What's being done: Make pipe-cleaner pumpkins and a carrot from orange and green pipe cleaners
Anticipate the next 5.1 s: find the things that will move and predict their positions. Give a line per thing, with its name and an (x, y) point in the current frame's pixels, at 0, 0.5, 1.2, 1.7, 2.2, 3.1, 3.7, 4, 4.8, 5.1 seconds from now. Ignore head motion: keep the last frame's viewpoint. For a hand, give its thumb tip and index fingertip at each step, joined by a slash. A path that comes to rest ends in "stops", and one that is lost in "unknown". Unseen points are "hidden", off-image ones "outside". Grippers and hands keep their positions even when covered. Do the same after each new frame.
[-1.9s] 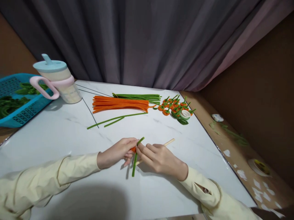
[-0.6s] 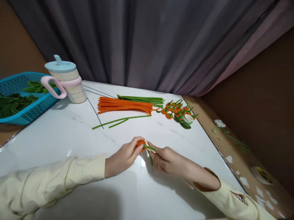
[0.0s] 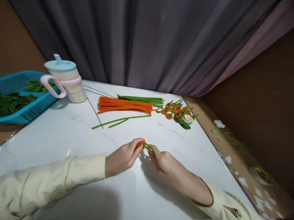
thin wooden stick: (180, 185) (177, 189) (174, 182) (172, 178) (173, 179) (160, 142) hidden hidden hidden hidden
left hand: (140, 148)/(145, 142) (140, 149)/(146, 141) (140, 151)/(146, 141) (144, 158)/(146, 142) (140, 148)/(147, 147) (139, 140)/(144, 137) (138, 144)/(146, 136) (138, 141)/(145, 137) (143, 146)/(147, 151) (139, 142)/(145, 139)
right hand: (152, 156)/(145, 149) (146, 149)/(140, 152) (147, 149)/(146, 157) (146, 150)/(142, 158) (148, 155)/(140, 158) (163, 143)/(160, 144) (147, 145)/(146, 147) (146, 145)/(145, 145) (149, 142)/(147, 148) (147, 146)/(147, 150)

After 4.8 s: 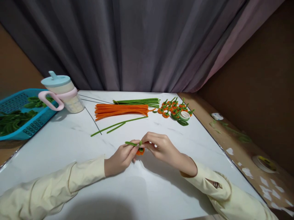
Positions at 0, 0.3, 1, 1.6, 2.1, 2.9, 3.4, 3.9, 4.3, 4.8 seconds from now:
orange pipe-cleaner pumpkin with green stem: (141, 149) (138, 145) (139, 148) (139, 156) (142, 148) (143, 154) (144, 148) (143, 145) (144, 151) (144, 149)
left hand: (139, 147)/(143, 152) (134, 143)/(141, 140) (135, 148)/(143, 144) (148, 147)/(140, 157) (141, 145)/(146, 145) (139, 155)/(148, 148) (147, 161)/(149, 142) (144, 151)/(150, 140) (141, 152)/(151, 147) (144, 145)/(150, 143)
right hand: (143, 142)/(142, 148) (142, 147)/(142, 151) (139, 148)/(141, 153) (151, 169)/(145, 160) (155, 148)/(150, 151) (146, 148)/(148, 156) (149, 146)/(150, 151) (147, 146)/(147, 154) (148, 149)/(151, 157) (151, 147)/(151, 143)

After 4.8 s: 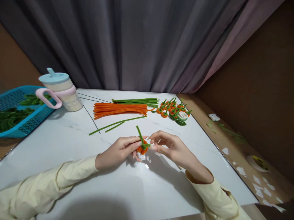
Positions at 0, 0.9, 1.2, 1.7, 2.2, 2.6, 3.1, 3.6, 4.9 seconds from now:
orange pipe-cleaner pumpkin with green stem: (142, 147) (142, 142) (143, 142) (142, 152) (144, 152) (143, 154) (140, 144) (140, 154) (139, 133)
left hand: (142, 144)/(148, 142) (143, 142)/(144, 139) (141, 139)/(143, 144) (135, 146)/(140, 149) (136, 152)/(141, 153) (136, 156)/(137, 157) (132, 144)/(132, 148) (132, 149)/(134, 154) (134, 140)/(140, 128)
right hand: (149, 145)/(149, 141) (153, 147)/(145, 145) (152, 147)/(145, 142) (154, 152)/(143, 151) (155, 152)/(144, 151) (151, 152)/(144, 154) (150, 141)/(143, 147) (145, 154)/(142, 155) (144, 135)/(143, 142)

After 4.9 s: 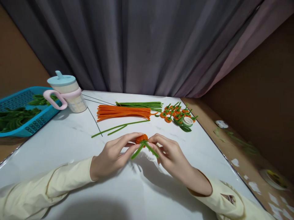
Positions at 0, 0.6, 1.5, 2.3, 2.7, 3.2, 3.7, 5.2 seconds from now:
orange pipe-cleaner pumpkin with green stem: (142, 141) (143, 140) (143, 146) (144, 145) (144, 147) (145, 146) (145, 154) (144, 157)
left hand: (137, 147)/(144, 135) (137, 148)/(146, 139) (134, 155)/(146, 152) (134, 154)/(147, 149) (133, 156)/(147, 153) (140, 153)/(148, 139) (144, 151)/(151, 153) (147, 158)/(142, 153)
right hand: (148, 142)/(147, 149) (150, 142)/(148, 143) (144, 142)/(147, 150) (147, 146)/(150, 154) (148, 147)/(151, 155) (153, 150)/(153, 155) (153, 150)/(147, 151) (144, 155)/(147, 163)

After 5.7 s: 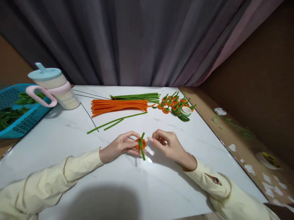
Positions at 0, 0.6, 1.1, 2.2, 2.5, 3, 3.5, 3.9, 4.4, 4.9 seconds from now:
orange pipe-cleaner pumpkin with green stem: (141, 144) (140, 144) (141, 146) (140, 153) (141, 149) (140, 147) (141, 146) (141, 146) (141, 143) (139, 143)
left hand: (141, 143)/(140, 141) (143, 147)/(140, 143) (142, 145)/(140, 143) (142, 155)/(144, 150) (142, 153)/(143, 146) (141, 149)/(141, 144) (140, 145)/(142, 142) (140, 146)/(141, 143) (143, 144)/(141, 141) (142, 144)/(140, 144)
right hand: (149, 139)/(154, 144) (146, 152)/(148, 157) (147, 151)/(148, 157) (154, 151)/(149, 155) (154, 149)/(150, 153) (145, 153)/(147, 157) (145, 148)/(149, 156) (145, 150)/(149, 156) (148, 150)/(143, 147) (147, 148)/(140, 143)

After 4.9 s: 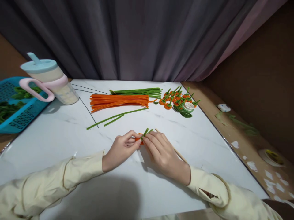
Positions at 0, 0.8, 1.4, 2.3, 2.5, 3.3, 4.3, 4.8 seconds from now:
orange pipe-cleaner pumpkin with green stem: (140, 140) (143, 141) (143, 147) (138, 148) (137, 149) (137, 147) (137, 145) (139, 145)
thin wooden stick: (177, 153) (177, 153) (169, 144) (195, 161) (193, 159) (192, 163) hidden hidden
left hand: (143, 140)/(141, 140) (143, 142)/(146, 136) (144, 148)/(147, 145) (136, 152)/(144, 151) (134, 152)/(143, 150) (134, 151)/(142, 149) (135, 146)/(141, 146) (139, 151)/(144, 147)
right hand: (148, 145)/(141, 140) (170, 133)/(162, 133) (171, 144)/(169, 145) (165, 156)/(148, 143) (162, 156)/(148, 146) (157, 154)/(148, 150) (151, 161)/(140, 150) (147, 151)/(145, 155)

